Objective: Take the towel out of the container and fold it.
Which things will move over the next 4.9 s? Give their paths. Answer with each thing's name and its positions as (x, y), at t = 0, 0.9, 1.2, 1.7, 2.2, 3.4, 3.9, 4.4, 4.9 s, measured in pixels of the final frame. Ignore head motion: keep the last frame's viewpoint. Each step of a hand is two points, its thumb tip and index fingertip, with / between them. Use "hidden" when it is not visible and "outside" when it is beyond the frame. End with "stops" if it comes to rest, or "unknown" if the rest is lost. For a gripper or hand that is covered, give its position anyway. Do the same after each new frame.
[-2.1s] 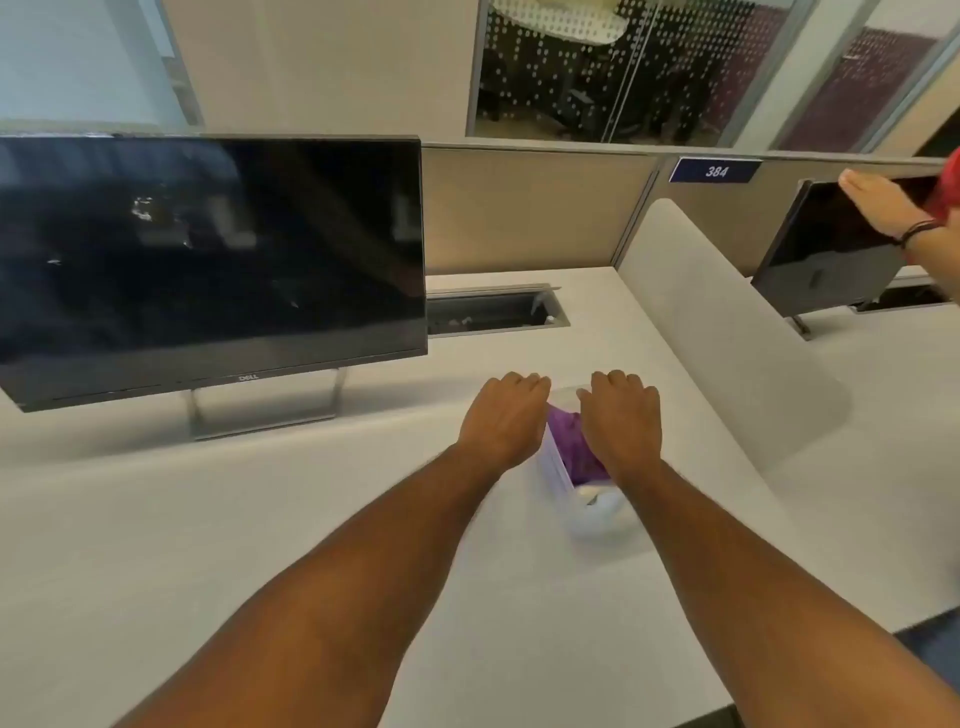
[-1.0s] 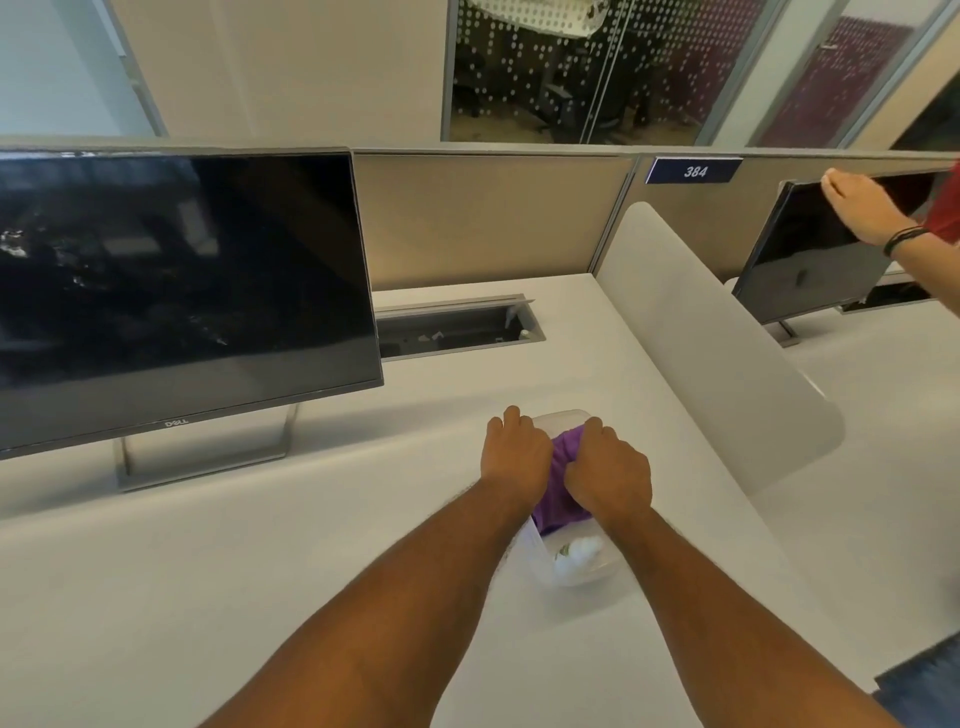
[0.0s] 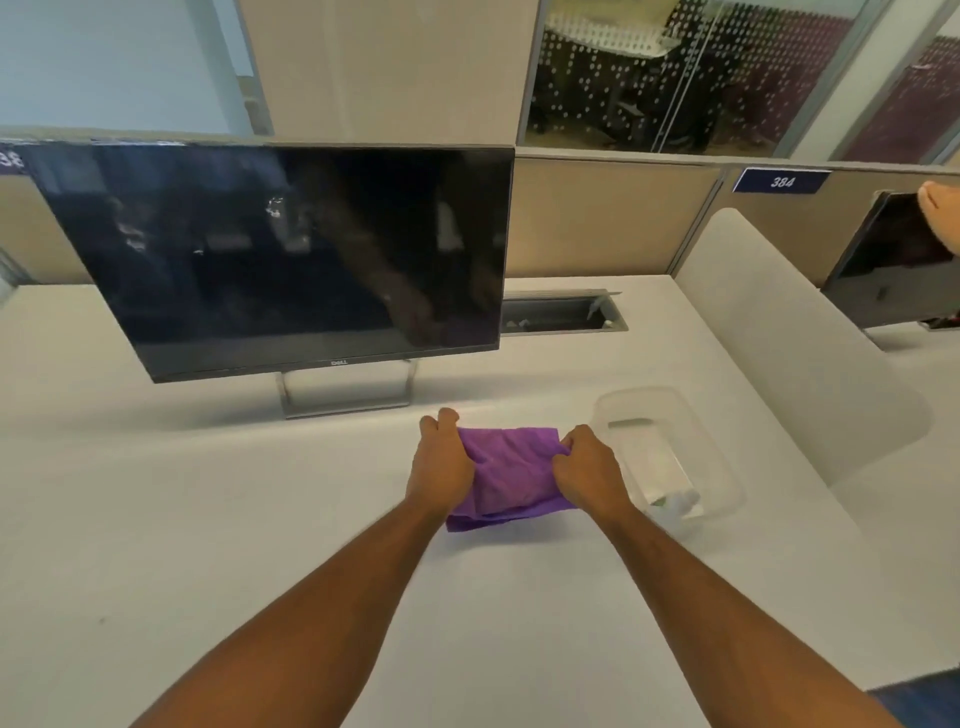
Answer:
purple towel: (510, 476) (479, 513) (494, 515) (492, 517) (490, 518) (474, 520) (475, 520) (471, 520) (483, 520)
small white spray bottle: (670, 507) (670, 507) (670, 507) (628, 486) (575, 460) (530, 525) (525, 512) (495, 518) (593, 537)
left hand: (457, 445)/(455, 415) (460, 538)/(443, 482) (460, 538)/(442, 482) (460, 538)/(442, 480) (473, 523)/(465, 470) (449, 548)/(429, 477) (454, 552)/(424, 475) (456, 551)/(424, 474) (447, 519)/(423, 467)
right hand: (567, 461)/(563, 452) (494, 526)/(520, 481) (589, 496)/(606, 472) (680, 502)/(692, 481) (597, 437)/(614, 418) (519, 525)/(537, 482) (524, 505)/(540, 472) (501, 515)/(518, 473) (586, 529)/(619, 513)

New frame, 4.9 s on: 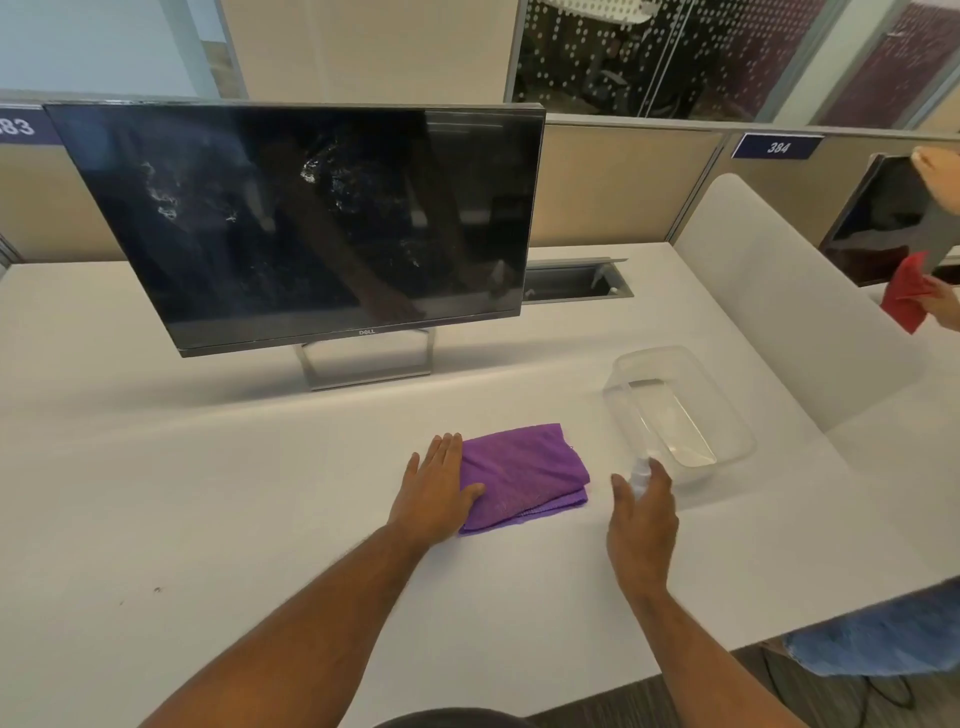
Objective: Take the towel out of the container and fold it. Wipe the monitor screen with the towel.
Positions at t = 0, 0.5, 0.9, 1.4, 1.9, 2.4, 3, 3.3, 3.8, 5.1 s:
purple towel: (519, 476) (521, 479) (521, 480) (494, 505) (438, 467) (400, 441) (275, 317) (127, 116) (68, 141) (206, 303)
small white spray bottle: (641, 477) (675, 514) (663, 531) (663, 531) (663, 531) hidden hidden hidden hidden hidden
left hand: (483, 477)/(455, 430) (475, 471)/(466, 440) (466, 465)/(472, 474) (451, 457)/(474, 451) (377, 428)/(384, 414) (390, 392)/(408, 401) (140, 244)/(160, 212) (13, 45)/(72, 78) outside/(77, 94) outside/(99, 96)
right hand: (616, 479)/(646, 463) (639, 501)/(678, 498) (671, 458)/(727, 451) (528, 496)/(515, 470) (465, 474)/(454, 446) (387, 410)/(403, 378) (278, 314)/(231, 318) (143, 150)/(152, 98) (86, 169)/(64, 106) (245, 334)/(204, 285)

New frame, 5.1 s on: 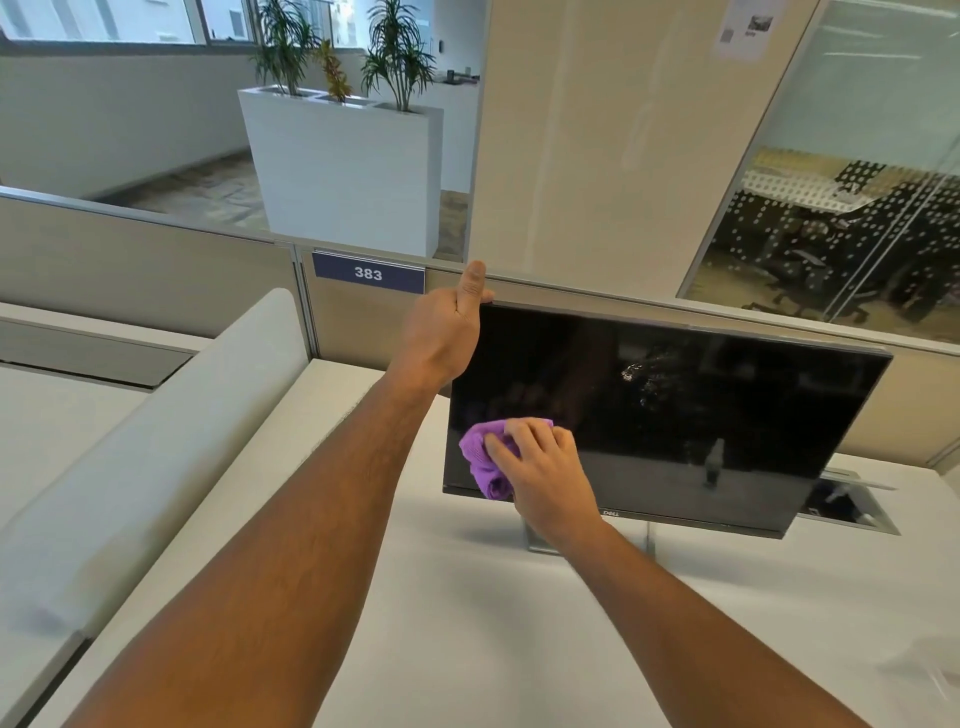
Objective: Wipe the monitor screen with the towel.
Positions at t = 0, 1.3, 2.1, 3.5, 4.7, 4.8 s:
purple towel: (489, 455) (578, 356) (506, 393) (447, 450) (544, 426) (531, 462)
left hand: (476, 267)/(500, 297) (495, 286)/(488, 319) (491, 279)/(491, 309) stops
right hand: (509, 490)/(496, 441) (576, 381)/(606, 343) (511, 411)/(527, 366) (465, 502)/(449, 447) (544, 463)/(547, 418) (540, 495)/(537, 448)

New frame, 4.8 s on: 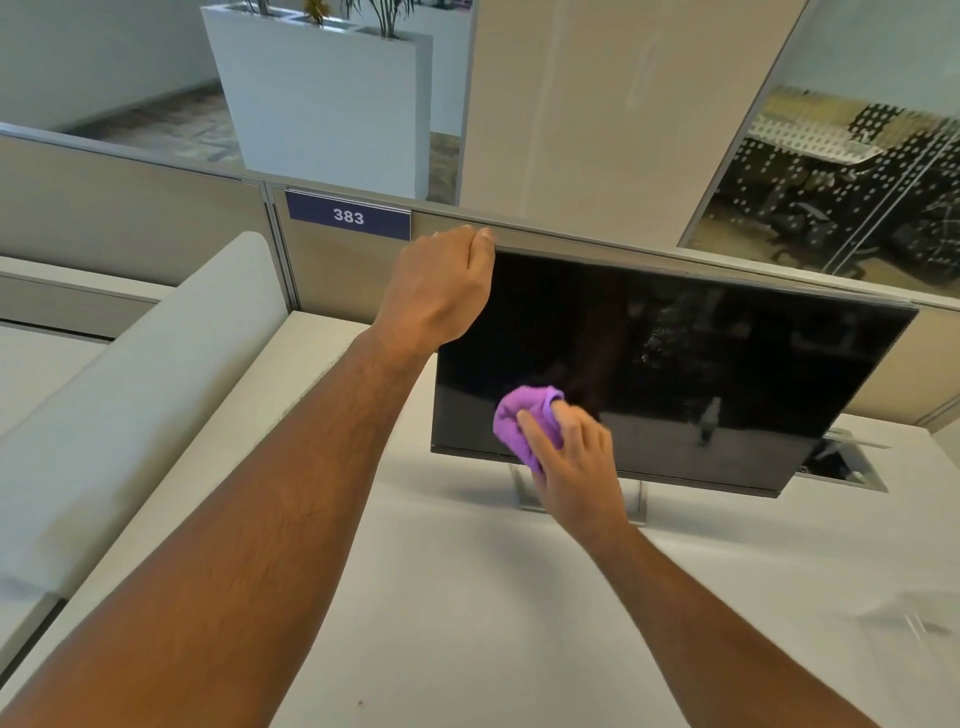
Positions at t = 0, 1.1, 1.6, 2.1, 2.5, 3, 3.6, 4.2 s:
purple towel: (525, 422) (566, 455) (589, 331) (510, 460) (600, 477) (446, 451) (592, 488) (478, 470)
right hand: (533, 455)/(532, 407) (578, 501)/(576, 444) (590, 359)/(605, 310) (528, 495)/(501, 446) (626, 508)/(598, 466) (474, 498)/(444, 456) (609, 535)/(593, 489) (494, 511)/(468, 472)

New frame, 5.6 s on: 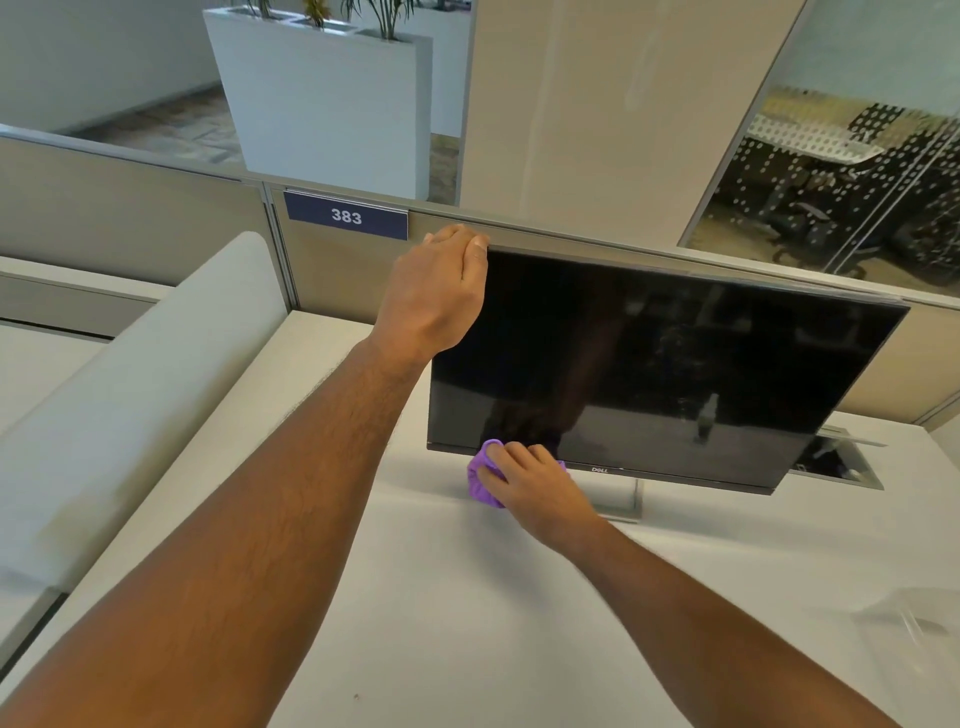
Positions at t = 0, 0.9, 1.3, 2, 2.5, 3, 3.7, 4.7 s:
purple towel: (492, 470) (468, 339) (455, 430) (524, 446) (637, 288) (556, 466) (762, 298) (844, 323)
left hand: (470, 233)/(481, 245) (473, 204)/(477, 260) (479, 218)/(480, 253) (474, 224)/(478, 253) (480, 229)/(483, 254) (478, 232)/(481, 253) (497, 239)/(491, 239) (504, 259)/(500, 238)
right hand: (525, 518)/(489, 470) (458, 374)/(454, 318) (490, 445)/(458, 416) (547, 480)/(508, 445) (637, 317)/(650, 276) (581, 501)/(552, 461) (716, 317)/(778, 285) (805, 341)/(854, 310)

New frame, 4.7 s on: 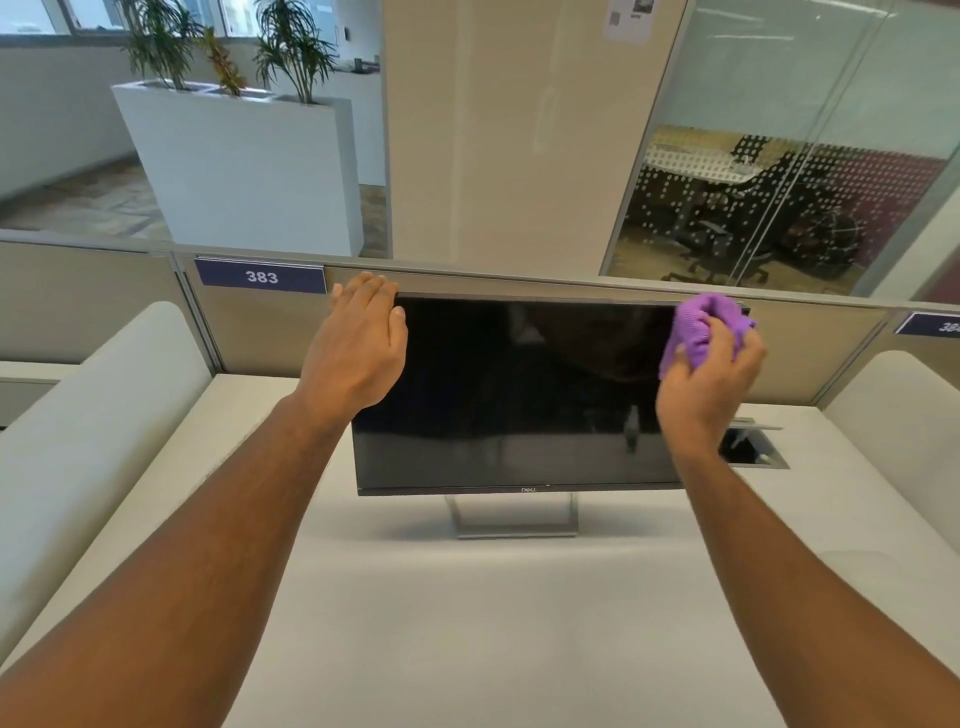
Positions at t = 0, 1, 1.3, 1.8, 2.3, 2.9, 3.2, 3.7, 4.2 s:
purple towel: (702, 329) (714, 316) (669, 467) (722, 328) (624, 484) (604, 424) (597, 489) (623, 323) (552, 484)
right hand: (676, 348)/(708, 317) (694, 353)/(720, 315) (657, 461)/(671, 452) (703, 343)/(766, 297) (633, 523)/(628, 483) (619, 450)/(608, 414) (612, 528)/(584, 488) (612, 342)/(640, 299) (577, 517)/(538, 479)

